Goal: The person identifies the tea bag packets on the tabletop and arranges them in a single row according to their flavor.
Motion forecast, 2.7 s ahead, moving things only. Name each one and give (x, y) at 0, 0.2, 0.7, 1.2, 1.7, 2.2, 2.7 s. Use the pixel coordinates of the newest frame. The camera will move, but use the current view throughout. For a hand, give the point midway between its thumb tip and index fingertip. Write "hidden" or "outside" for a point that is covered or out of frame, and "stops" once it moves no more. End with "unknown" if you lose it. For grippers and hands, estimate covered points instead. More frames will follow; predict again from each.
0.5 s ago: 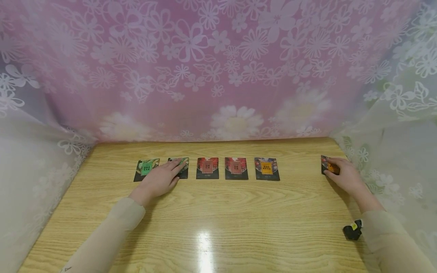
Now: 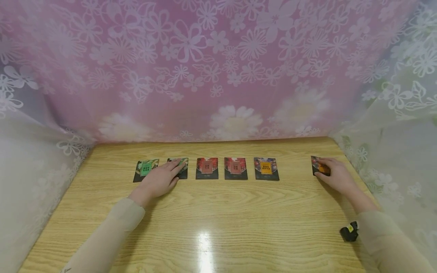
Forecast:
dark tea bag packet with orange label: (322, 166) (316, 166) (306, 167) (300, 168) stops
right hand: (319, 166) (314, 167) (305, 167) (298, 168) (295, 169) stops

